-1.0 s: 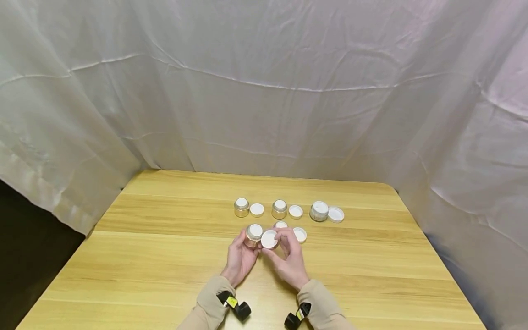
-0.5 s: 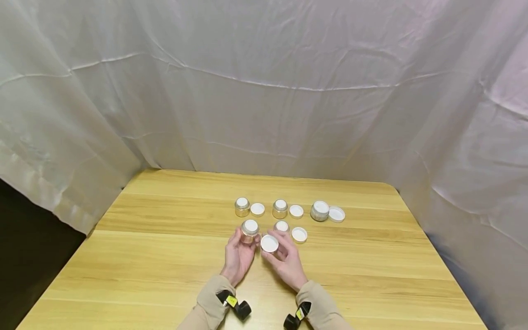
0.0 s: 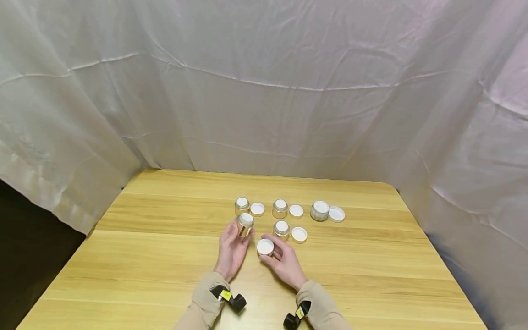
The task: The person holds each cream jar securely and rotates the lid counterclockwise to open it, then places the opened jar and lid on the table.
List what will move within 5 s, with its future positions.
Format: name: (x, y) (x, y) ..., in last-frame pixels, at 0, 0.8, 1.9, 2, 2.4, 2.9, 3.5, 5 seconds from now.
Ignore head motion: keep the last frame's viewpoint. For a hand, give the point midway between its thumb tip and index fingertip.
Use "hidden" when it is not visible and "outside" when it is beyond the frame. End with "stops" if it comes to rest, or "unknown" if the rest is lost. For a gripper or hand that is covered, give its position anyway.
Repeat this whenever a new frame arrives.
round white jar lid: (265, 247) (261, 246) (256, 234) stops
right hand: (263, 246) (261, 243) (259, 231) (259, 230) (258, 227) (259, 233) (260, 245) (260, 248)

